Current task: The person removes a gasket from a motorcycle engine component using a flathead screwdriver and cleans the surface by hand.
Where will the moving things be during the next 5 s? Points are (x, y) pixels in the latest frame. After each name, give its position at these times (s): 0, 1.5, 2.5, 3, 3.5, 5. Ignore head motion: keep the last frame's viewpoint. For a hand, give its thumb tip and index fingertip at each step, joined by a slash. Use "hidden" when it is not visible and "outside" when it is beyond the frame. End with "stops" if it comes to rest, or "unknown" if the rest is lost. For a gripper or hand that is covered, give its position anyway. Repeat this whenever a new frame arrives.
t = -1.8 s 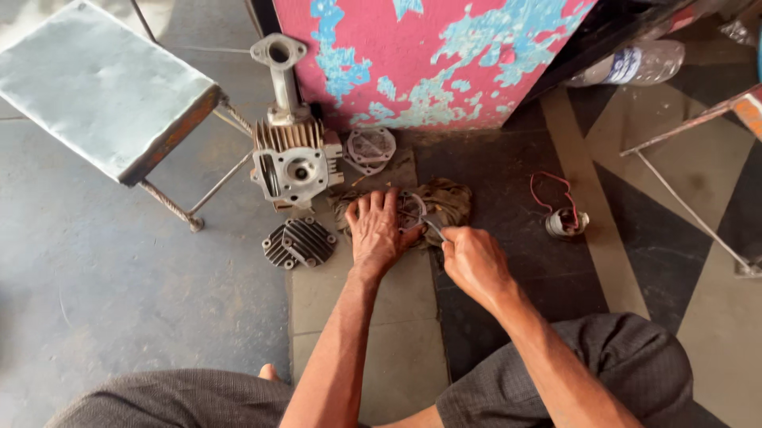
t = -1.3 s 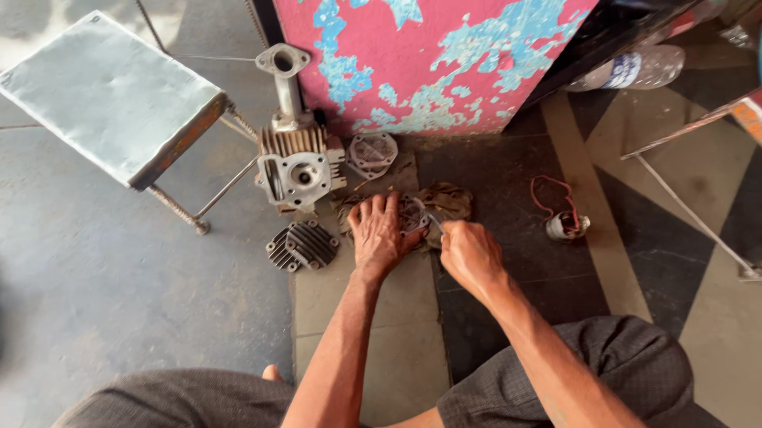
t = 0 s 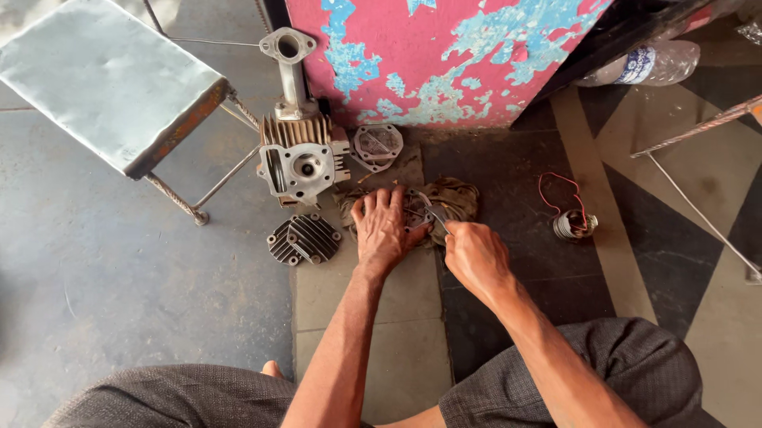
left hand: (428, 230)/(399, 186) (424, 233)/(395, 184) (404, 239)/(380, 186) (329, 252)/(391, 231) (190, 316)/(169, 321) (464, 308)/(422, 268)
right hand: (450, 238)/(451, 238) (451, 235)/(449, 222) stops

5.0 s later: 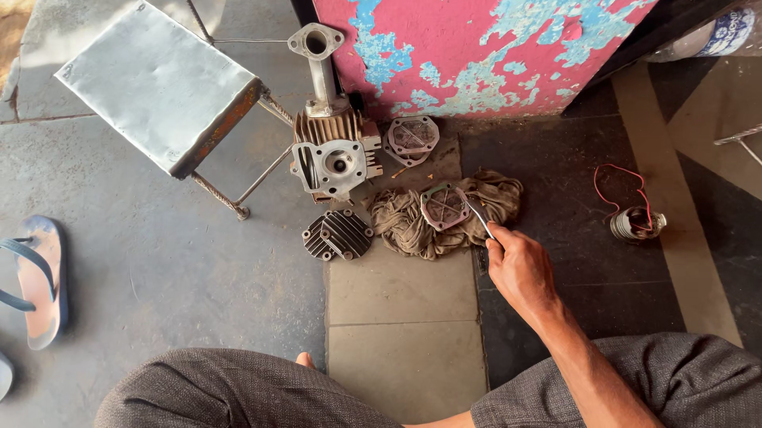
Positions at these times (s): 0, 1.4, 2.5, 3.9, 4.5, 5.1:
flat metal scraper: (483, 222) (497, 220) (475, 229) (486, 225) (456, 230) (471, 208)
dirty brown rag: (461, 222) (487, 212) (489, 192) stops
left hand: (475, 331)/(439, 279) (436, 247)/(427, 191) (457, 237)/(415, 190) (455, 245)/(407, 184) (452, 240)/(412, 191) (456, 239)/(412, 192)
right hand: (489, 241)/(491, 223) (504, 238)/(505, 221) (481, 247)/(481, 231) (491, 242)/(493, 226) (462, 245)/(460, 226) (480, 226)/(483, 204)

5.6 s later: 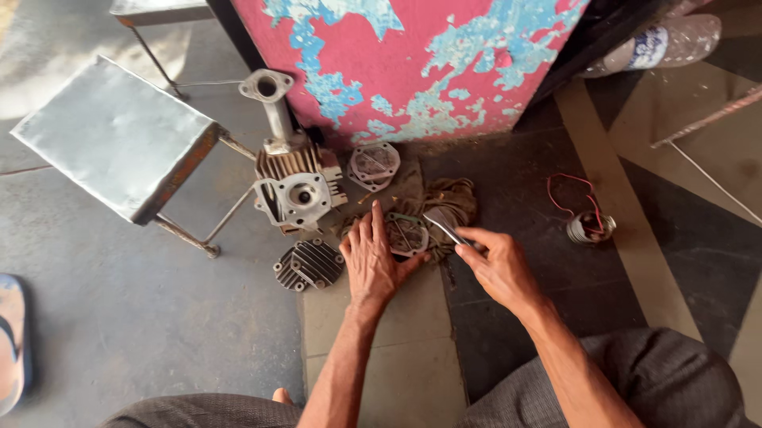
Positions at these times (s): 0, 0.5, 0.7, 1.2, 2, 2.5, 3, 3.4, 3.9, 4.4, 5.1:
flat metal scraper: (454, 235) (450, 246) (446, 244) (458, 243) (451, 246) (445, 248) (438, 245) (430, 235) (455, 237) (442, 240) (434, 236)
left hand: (428, 259)/(373, 204) (427, 253)/(380, 210) (427, 252)/(380, 210) (421, 261)/(383, 199) (430, 252)/(381, 202) (422, 251)/(381, 203) (421, 248)/(379, 203) (422, 238)/(376, 205) stops
right hand: (461, 251)/(460, 234) (458, 257)/(459, 241) (456, 257)/(456, 244) (462, 253)/(464, 239) (458, 260)/(459, 244) (454, 259)/(454, 248) (443, 257)/(447, 255) (433, 245)/(436, 249) (461, 249)/(464, 238) (452, 249)/(449, 241) (440, 243)/(440, 243)

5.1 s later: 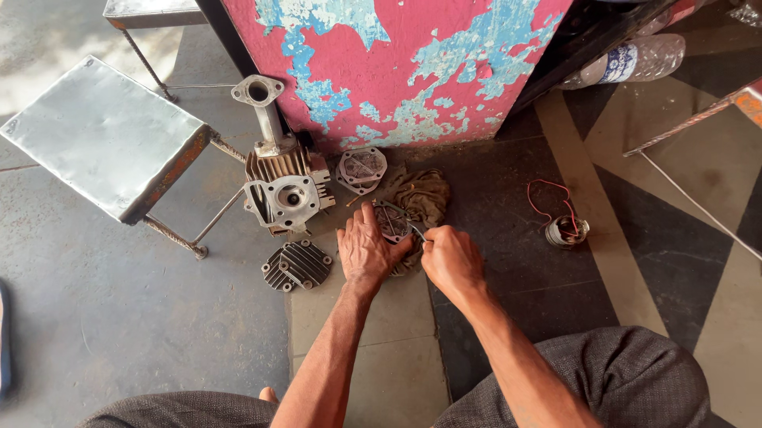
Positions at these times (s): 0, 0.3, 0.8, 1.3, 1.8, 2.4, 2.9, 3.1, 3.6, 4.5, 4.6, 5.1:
flat metal scraper: (420, 235) (413, 230) (440, 224) (435, 247) (429, 247) (423, 243) (440, 227) (442, 245) (442, 247) (433, 224) stops
ribbed metal engine cover with green gasket: (391, 222) (388, 219) (396, 227) (395, 230) (394, 230) (393, 228) (398, 229) (396, 231) (397, 231) (407, 229) stops
left hand: (410, 239)/(369, 207) (410, 236)/(369, 210) (414, 250)/(375, 207) (416, 253)/(371, 208) (412, 250)/(373, 212) (411, 248)/(374, 214) (414, 251)/(377, 212) (413, 253)/(377, 212) (417, 258)/(371, 205) (426, 258)/(385, 201) stops
right hand: (427, 242)/(427, 242) (420, 239)/(421, 245) (450, 237)/(450, 229) (445, 260)/(445, 249) (440, 257)/(438, 248) (428, 253)/(429, 247) (445, 241)/(447, 230) (452, 257)/(452, 245) (450, 260)/(449, 247) (439, 238)/(440, 224) (440, 235)/(443, 222) (442, 239)/(445, 229)

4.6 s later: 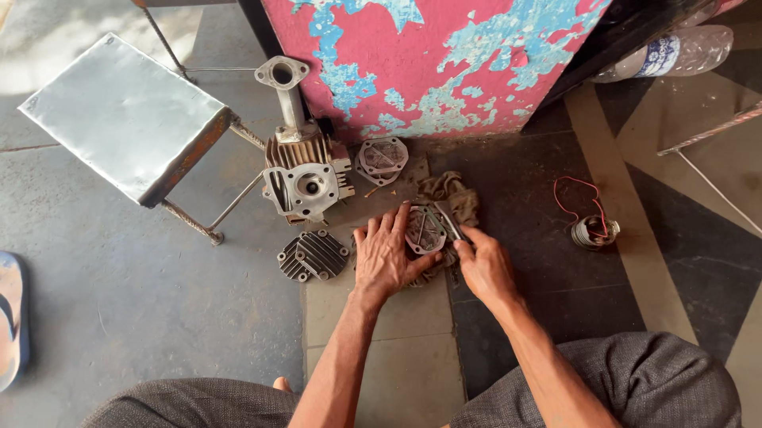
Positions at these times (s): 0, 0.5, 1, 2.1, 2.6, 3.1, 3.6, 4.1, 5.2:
flat metal scraper: (452, 226) (451, 226) (464, 230) (462, 252) (457, 252) (451, 228) (458, 251) (455, 248) (457, 241)
right hand: (458, 237)/(461, 223) (459, 241)/(463, 230) (466, 246)/(469, 231) (474, 271)/(473, 255) (466, 271)/(467, 258) (457, 239)/(456, 228) (470, 266)/(469, 252) (467, 262)/(464, 250) (470, 253)/(466, 243)

